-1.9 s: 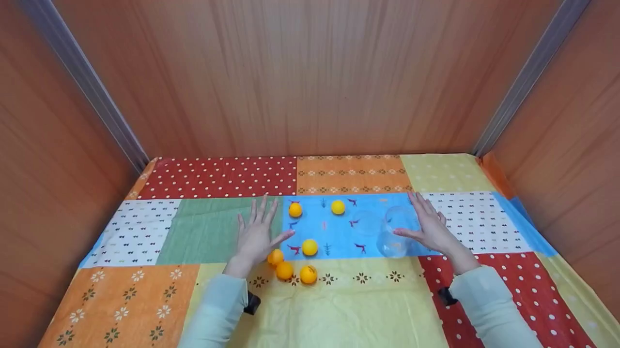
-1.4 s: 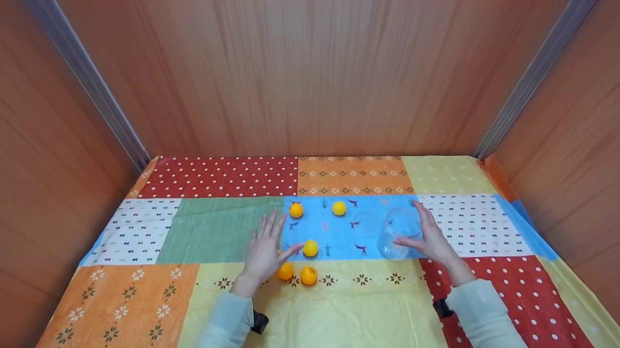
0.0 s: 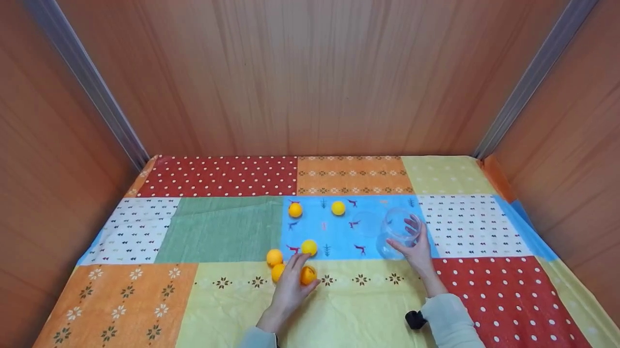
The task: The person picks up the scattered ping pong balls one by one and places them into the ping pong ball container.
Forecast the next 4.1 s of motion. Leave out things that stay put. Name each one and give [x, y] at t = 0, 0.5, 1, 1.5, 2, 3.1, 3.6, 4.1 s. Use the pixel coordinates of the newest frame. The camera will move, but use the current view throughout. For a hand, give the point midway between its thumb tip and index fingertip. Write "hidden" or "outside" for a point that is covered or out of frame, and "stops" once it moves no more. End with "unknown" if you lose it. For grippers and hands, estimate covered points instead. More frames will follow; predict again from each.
orange ping pong ball: [307, 276] [311, 276] [318, 268] [338, 252] [365, 233] [401, 216] [402, 238] [402, 238]
left hand: [311, 267] [313, 273] [321, 267] [341, 251] [367, 233] [401, 210] [391, 209] [373, 223]

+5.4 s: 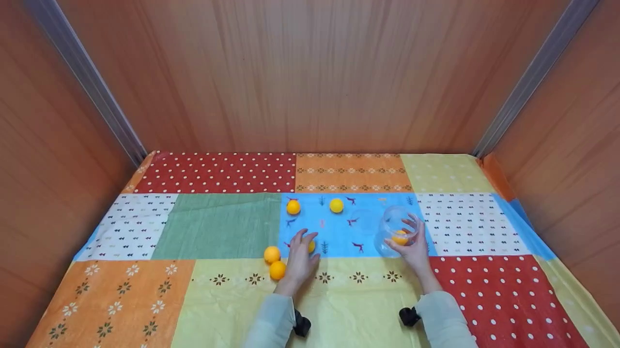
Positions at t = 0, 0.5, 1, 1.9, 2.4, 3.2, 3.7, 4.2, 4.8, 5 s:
yellow ping pong ball: [310, 246] [309, 246] [322, 241] [346, 231] [365, 225] [393, 215] [384, 239] stops

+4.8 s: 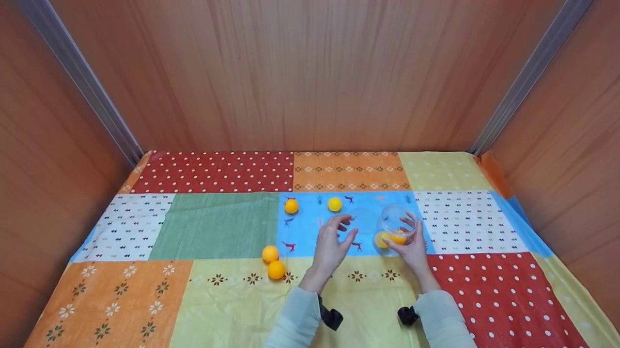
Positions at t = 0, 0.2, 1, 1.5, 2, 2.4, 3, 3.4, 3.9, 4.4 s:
orange ping pong ball: [276, 270] [276, 270] [276, 270] [276, 270] [277, 270] [277, 269] [280, 269] [288, 262] [306, 251] [327, 240]
left hand: [352, 223] [337, 224] [290, 241] [274, 256] [271, 267] [274, 271] [277, 270] [285, 262] [304, 250] [326, 239]

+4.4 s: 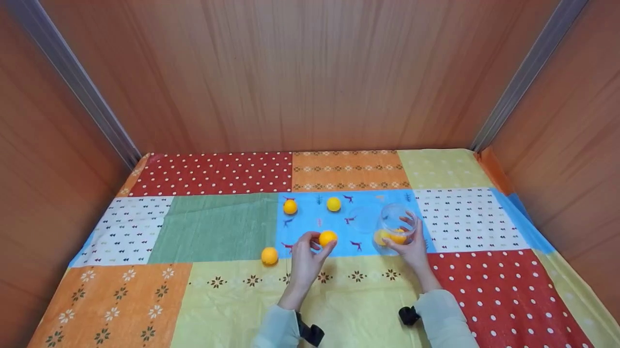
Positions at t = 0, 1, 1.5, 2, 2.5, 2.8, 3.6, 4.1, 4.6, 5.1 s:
orange ping pong ball: [327, 240] [375, 219] [390, 213] [395, 237] hidden hidden hidden hidden hidden hidden
left hand: [326, 239] [373, 218] [387, 212] [390, 210] [377, 223] [363, 231] [317, 241] [290, 242] [274, 246] [270, 251]

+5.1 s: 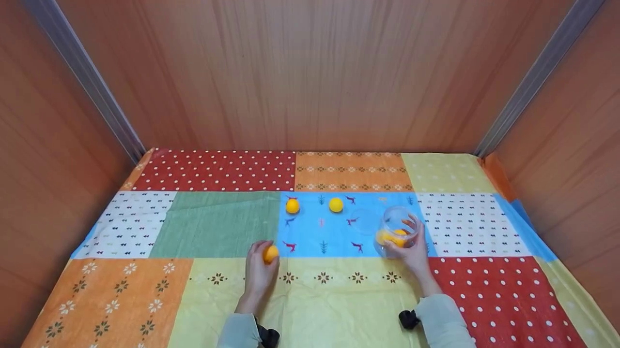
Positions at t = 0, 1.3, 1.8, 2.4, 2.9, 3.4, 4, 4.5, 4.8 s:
orange ping pong ball: [270, 253] [299, 235] [325, 230] [356, 220] [387, 217] [393, 226] stops
left hand: [271, 249] [301, 233] [327, 227] [358, 217] [388, 215] [398, 211] [377, 204] [345, 199] [327, 197]

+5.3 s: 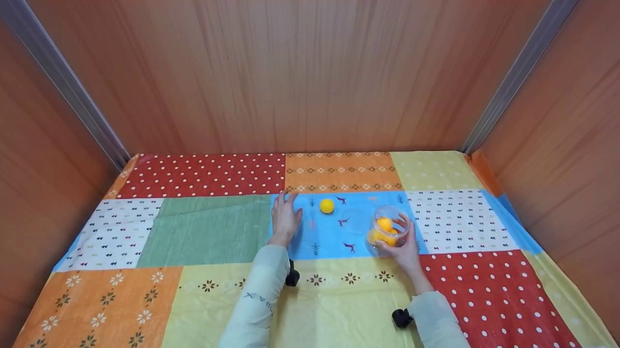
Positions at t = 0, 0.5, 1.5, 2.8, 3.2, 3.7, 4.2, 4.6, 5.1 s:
orange ping pong ball: [284, 209] [286, 209] [285, 210] [333, 206] [354, 214] [376, 214] [397, 228] stops
left hand: [295, 201] [284, 205] [285, 208] [335, 205] [356, 212] [379, 212] [387, 211] [376, 207] [350, 200]

